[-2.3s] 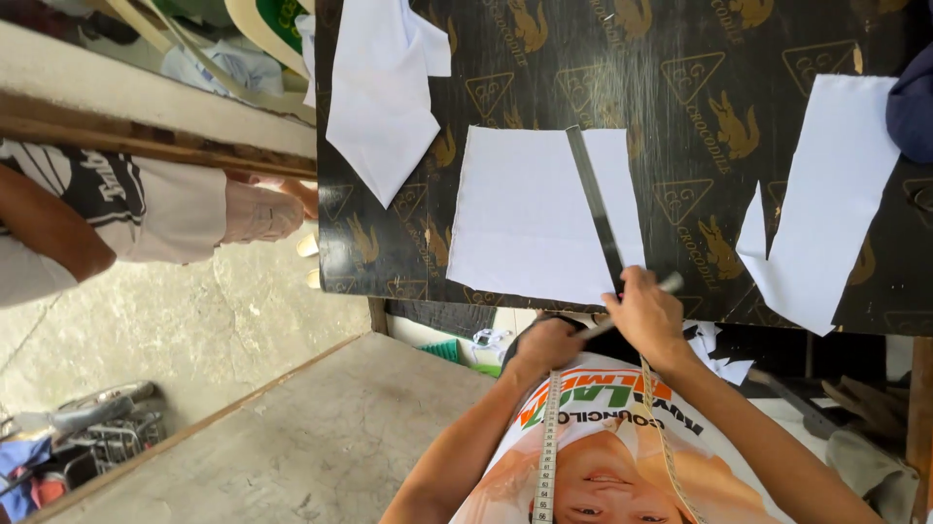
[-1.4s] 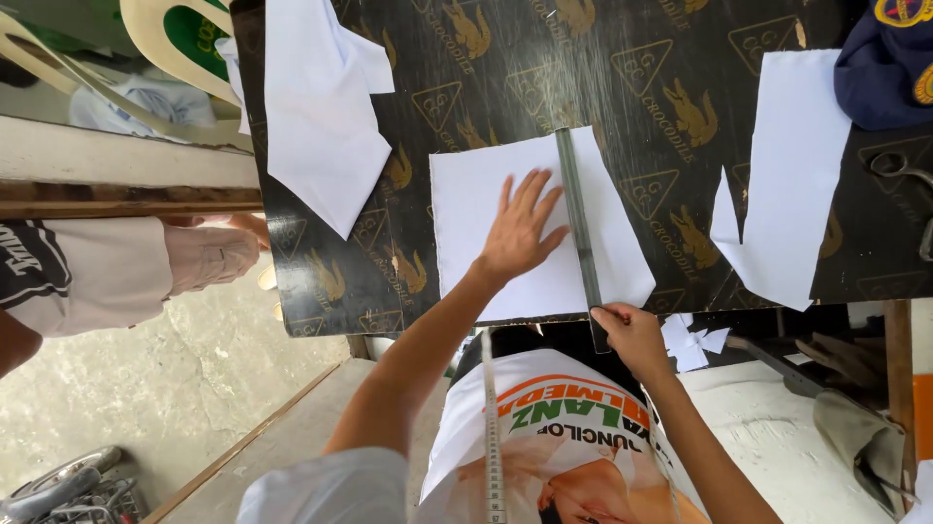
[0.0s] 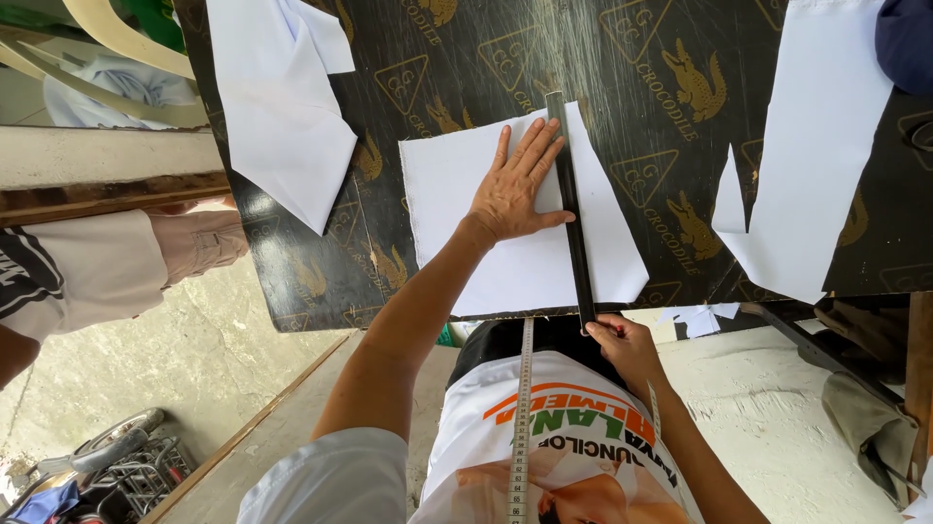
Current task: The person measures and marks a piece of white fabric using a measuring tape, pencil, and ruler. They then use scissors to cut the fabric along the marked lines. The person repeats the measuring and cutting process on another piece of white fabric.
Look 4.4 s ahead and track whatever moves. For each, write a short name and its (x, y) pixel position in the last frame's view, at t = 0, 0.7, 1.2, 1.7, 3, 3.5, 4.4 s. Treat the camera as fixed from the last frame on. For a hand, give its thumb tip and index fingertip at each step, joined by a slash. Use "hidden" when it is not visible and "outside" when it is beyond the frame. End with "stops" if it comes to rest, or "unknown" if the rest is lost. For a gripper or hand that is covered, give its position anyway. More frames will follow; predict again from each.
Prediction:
white fabric panel: (518, 215) (518, 215) (518, 215) (518, 215) (518, 215) (503, 202) (552, 191)
long black ruler: (571, 213) (576, 209) (565, 205) (568, 199) (564, 208) (638, 133) (682, 97)
yellow pencil: hidden (920, 128) (680, 138) (600, 115) (620, 315) (704, 253) (580, 327)
measuring tape: (522, 415) (522, 415) (522, 415) (522, 415) (522, 415) (522, 415) (599, 386)
left hand: (575, 215)/(565, 137) (576, 213)/(567, 132) (578, 212)/(567, 131) (580, 213)/(570, 130) (577, 214)/(569, 133) (516, 202)/(495, 154) (560, 368)/(594, 367)
right hand: (589, 326)/(587, 324) (900, 141)/outside (717, 111)/(685, 127) (592, 116)/(591, 102) (622, 324)/(620, 315) (670, 250)/(684, 248) (536, 338)/(561, 363)

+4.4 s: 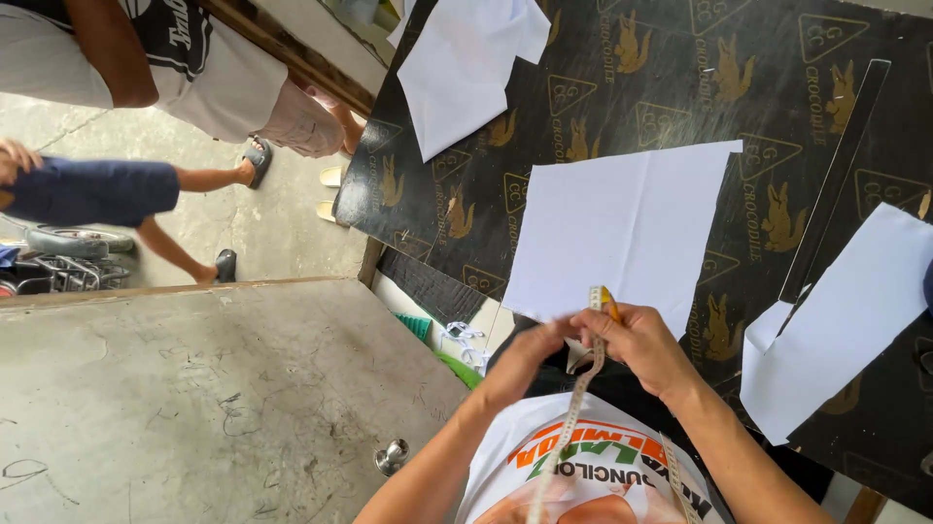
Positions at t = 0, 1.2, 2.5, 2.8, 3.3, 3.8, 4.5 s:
yellow pencil: (612, 310) (598, 175) (631, 166) (633, 162) (632, 157) (631, 158) (652, 160)
measuring tape: (580, 386) (478, 270) (508, 268) (503, 270) (508, 273) (504, 276) (515, 255)
left hand: (583, 326)/(602, 348) (541, 163)/(543, 173) (547, 158)/(539, 167) (546, 158)/(540, 165) (547, 160)/(540, 167) (547, 162)/(539, 168) (595, 192)/(614, 174)
right hand: (573, 300)/(578, 332) (584, 173)/(587, 172) (621, 168)/(623, 183) (620, 168)/(624, 181) (621, 166)/(623, 177) (618, 167)/(619, 176) (646, 168)/(649, 169)

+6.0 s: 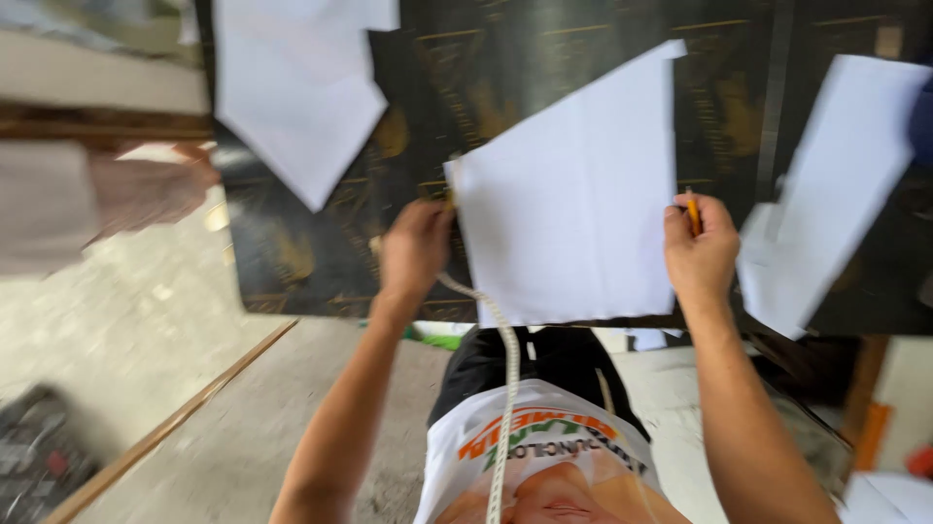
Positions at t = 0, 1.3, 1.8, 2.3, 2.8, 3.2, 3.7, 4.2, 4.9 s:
long black ruler: (776, 95) (562, 241) (562, 234) (563, 233) (568, 231) (568, 231) (570, 230) (569, 231) (565, 238)
yellow pencil: (692, 213) (609, 355) (605, 348) (605, 345) (638, 310) (589, 169) (570, 138) (570, 141) (600, 344)
measuring tape: (499, 320) (522, 345) stops
left hand: (446, 212)/(444, 210) (569, 225)/(552, 181) (573, 224)/(557, 170) (574, 229)/(557, 170) (574, 226)/(559, 166) (575, 229)/(561, 166) (578, 227)/(560, 166) (576, 226)/(561, 166) (567, 225)/(555, 172)
right hand: (677, 209)/(686, 198) (587, 356)/(581, 351) (585, 351)/(579, 346) (586, 348)/(582, 344) (636, 325)/(630, 304) (592, 185)/(597, 173) (574, 148)/(571, 141) (575, 153)/(570, 147) (599, 356)/(601, 350)

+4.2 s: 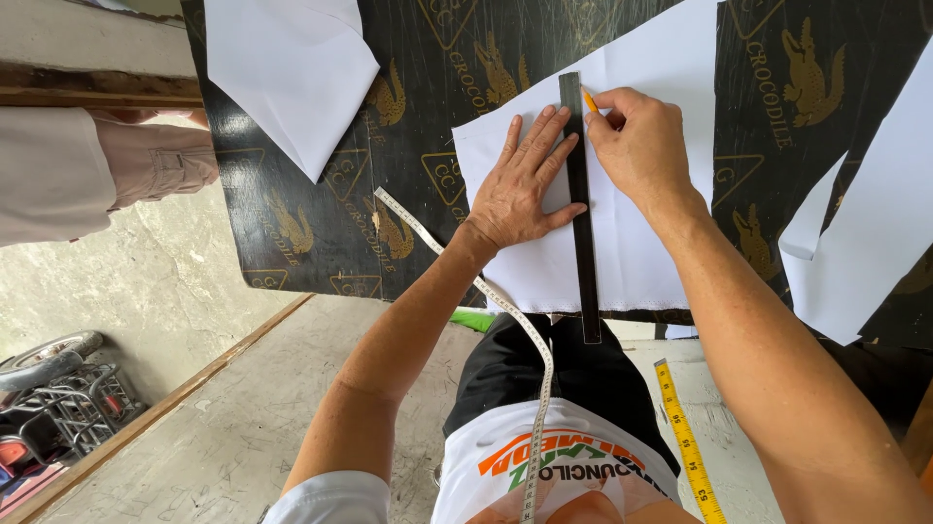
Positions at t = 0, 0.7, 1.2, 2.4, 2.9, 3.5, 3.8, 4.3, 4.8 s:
white fabric panel: (598, 178) (598, 178) (585, 188) (537, 181) (548, 149) stops
long black ruler: (580, 208) (577, 216) (704, 124) (744, 46) stops
yellow pencil: (590, 102) (614, 335) (716, 265) (907, 128) stops
metal tailor's scissors: hidden hidden outside outside outside (575, 344) (567, 320) stops
left hand: (590, 203)/(576, 132) (579, 202)/(568, 139) (566, 266)/(568, 222) (521, 346)/(500, 326) (498, 201)/(525, 158) (532, 215)/(519, 167) (531, 223)/(518, 176) (538, 228)/(516, 176) (540, 231)/(514, 176)
right hand: (593, 116)/(588, 109) (609, 349)/(614, 342) (693, 274)/(701, 272) outside (899, 360)/(915, 349) (566, 379)/(581, 402) (546, 355)/(564, 368) stops

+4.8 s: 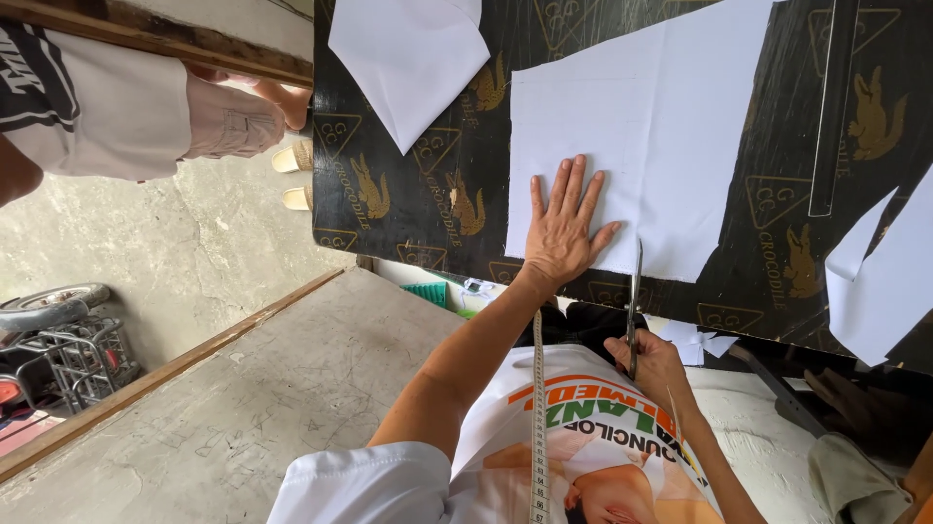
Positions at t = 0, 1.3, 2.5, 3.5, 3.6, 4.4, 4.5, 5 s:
white fabric panel: (630, 148) (630, 148) (630, 148) (630, 148) (630, 148) (568, 165) (566, 168) (555, 203)
metal tailor's scissors: (634, 306) (630, 312) (638, 221) (636, 118) (636, 116) (752, 132) (711, 237) (670, 262)
white fabric strip: hidden hidden hidden hidden hidden (812, 157) (838, 185) (838, 185)
left hand: (619, 224)/(602, 171) (616, 223)/(604, 176) (618, 225)/(604, 177) (616, 137)/(605, 87) (616, 137)/(606, 87) (612, 178)/(633, 126) (601, 165)/(595, 113) (595, 222)/(602, 170)
right hand: (603, 337)/(615, 359) (611, 335)/(621, 370) (604, 252)/(628, 284) (605, 170)/(629, 198) (604, 166)/(632, 195) (708, 181)/(729, 228) (696, 277)/(704, 317) (647, 303)/(676, 326)

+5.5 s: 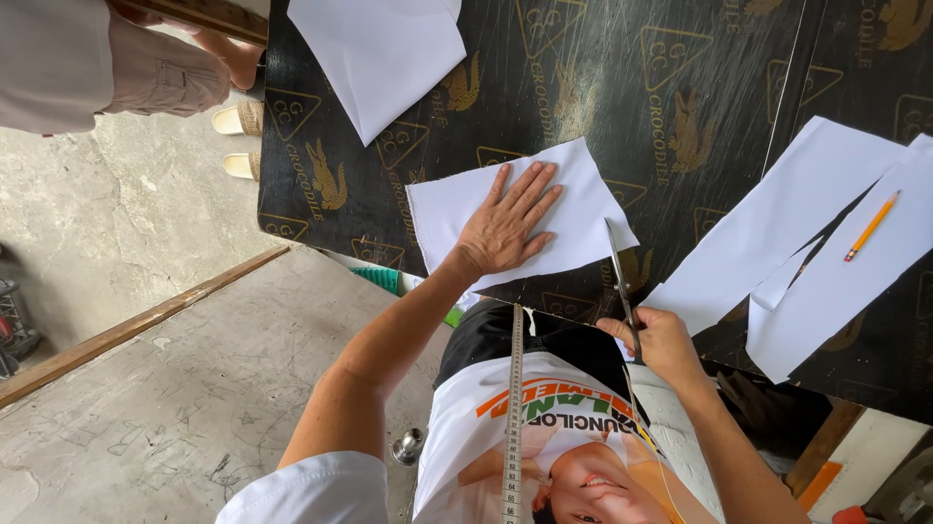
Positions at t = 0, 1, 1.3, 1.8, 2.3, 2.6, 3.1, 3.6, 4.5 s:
white fabric panel: (518, 215) (518, 215) (518, 215) (507, 217) (516, 202) (509, 194) (511, 165) (500, 193) (504, 200)
metal tailor's scissors: (622, 288) (609, 243) (608, 233) (640, 204) (617, 311) (612, 336) (616, 268) (625, 377) (588, 305)
small triangular white fabric scrap: hidden (616, 220) (616, 220) (616, 220) (616, 220) (616, 220) (616, 220) (593, 329) (587, 303)
left hand: (550, 237)/(562, 186) (551, 244)/(562, 193) (551, 244)/(563, 192) (555, 226)/(555, 171) (480, 221)/(496, 195) (490, 229)/(509, 201) (534, 213)/(518, 164) (562, 217)/(572, 165) (568, 215)/(574, 166)
right hand: (599, 322)/(623, 344) (579, 282)/(613, 301) (577, 271)/(611, 292) (603, 243)/(621, 259) (593, 338)/(604, 368) (584, 358)/(599, 386) (586, 291)/(591, 321) (601, 409)/(612, 438) (558, 333)/(577, 357)

